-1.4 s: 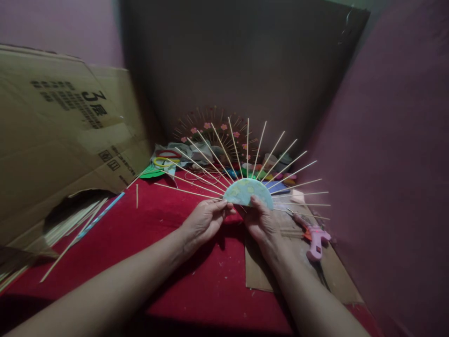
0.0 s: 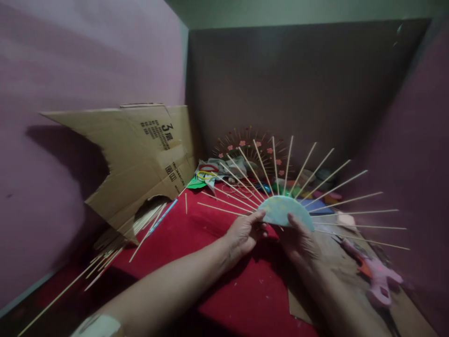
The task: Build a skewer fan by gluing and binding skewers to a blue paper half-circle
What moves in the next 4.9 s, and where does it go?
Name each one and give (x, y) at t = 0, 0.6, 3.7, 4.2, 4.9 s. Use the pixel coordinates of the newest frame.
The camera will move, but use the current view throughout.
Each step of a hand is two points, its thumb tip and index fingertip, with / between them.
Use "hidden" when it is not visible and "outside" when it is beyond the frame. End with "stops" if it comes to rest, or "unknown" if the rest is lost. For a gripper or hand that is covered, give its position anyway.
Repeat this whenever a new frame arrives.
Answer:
skewer fan with blue half-circle base: (285, 210) (276, 199) (284, 196) (281, 197) (276, 203)
left hand: (266, 210)/(265, 213) (262, 199)/(258, 199) (256, 184)/(260, 186) (257, 200)/(255, 198) (257, 215)/(256, 210)
right hand: (289, 211)/(287, 203) (299, 194)/(291, 188) (280, 194)/(277, 187) (278, 206)/(280, 198) (275, 211)/(278, 202)

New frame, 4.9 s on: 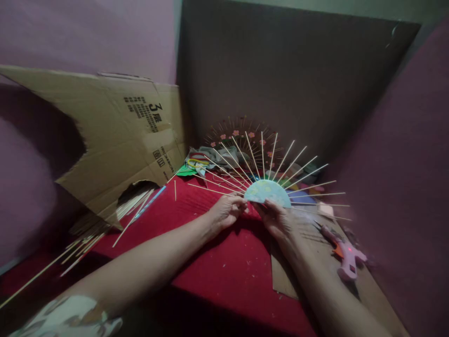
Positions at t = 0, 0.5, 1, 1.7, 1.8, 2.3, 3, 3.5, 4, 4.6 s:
skewer fan with blue half-circle base: (267, 192) (260, 188) (250, 187) (236, 175) (234, 176) (229, 176) (229, 197) (229, 224) (232, 221) (246, 215)
pink hot glue gun: (348, 255) (348, 255) (348, 255) (348, 255) (345, 247) (338, 243) (350, 252) stops
left hand: (249, 204)/(247, 198) (241, 196)/(242, 193) (237, 191)/(237, 186) (225, 182)/(231, 175) (225, 182)/(231, 175) (219, 183)/(226, 176) (219, 200)/(221, 195) (214, 229)/(216, 224) (220, 226)/(221, 227) (230, 222)/(229, 223)
right hand: (266, 200)/(269, 191) (267, 196)/(264, 194) (266, 197)/(266, 194) (358, 268)/(336, 255) (355, 267)/(337, 264) (332, 247)/(326, 249) (351, 259)/(340, 249) (346, 261)/(336, 249) (286, 252)/(273, 246) (258, 230)/(250, 239)

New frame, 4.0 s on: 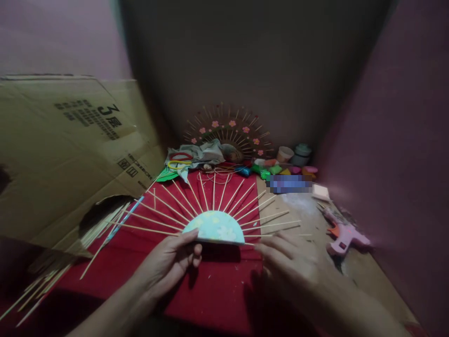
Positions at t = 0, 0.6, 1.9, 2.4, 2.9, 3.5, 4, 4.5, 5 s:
skewer fan with blue half-circle base: (214, 226) (223, 220) (244, 187) (239, 187) (237, 190) (238, 188) (240, 190) (244, 191) (245, 191)
left hand: (200, 234)/(201, 235) (206, 232)/(204, 233) (228, 193)/(230, 196) (228, 194)/(228, 196) (229, 199)/(226, 201) (219, 197)/(219, 192) (222, 199)/(220, 195) (227, 201)/(226, 197) (230, 203)/(228, 201)
right hand: (268, 260)/(255, 252) (234, 238)/(230, 248) (250, 194)/(245, 194) (252, 195)/(247, 198) (251, 201)/(245, 211) (258, 192)/(249, 197) (252, 197)/(246, 209) (254, 195)/(247, 204) (250, 204)/(247, 202)

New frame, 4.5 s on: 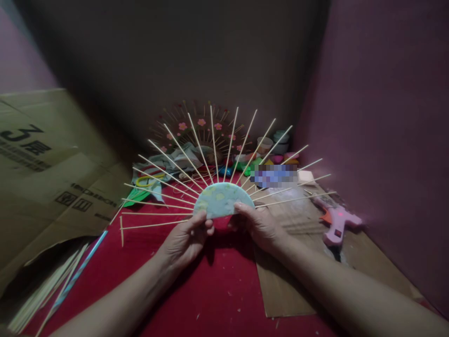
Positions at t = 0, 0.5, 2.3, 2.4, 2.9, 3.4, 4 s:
skewer fan with blue half-circle base: (224, 199) (225, 199) (219, 201) (220, 201) (222, 200) (217, 194) outside
left hand: (207, 215)/(206, 211) (211, 217)/(208, 216) (211, 215)/(208, 210) (210, 215)/(207, 210) (226, 240)/(228, 241) (199, 218)/(207, 196) (34, 168)/(19, 153)
right hand: (235, 203)/(231, 213) (232, 214)/(229, 211) (234, 203)/(230, 218) (235, 202)/(231, 219) (241, 197)/(234, 214) (229, 217)/(222, 213) (218, 232)/(211, 229)

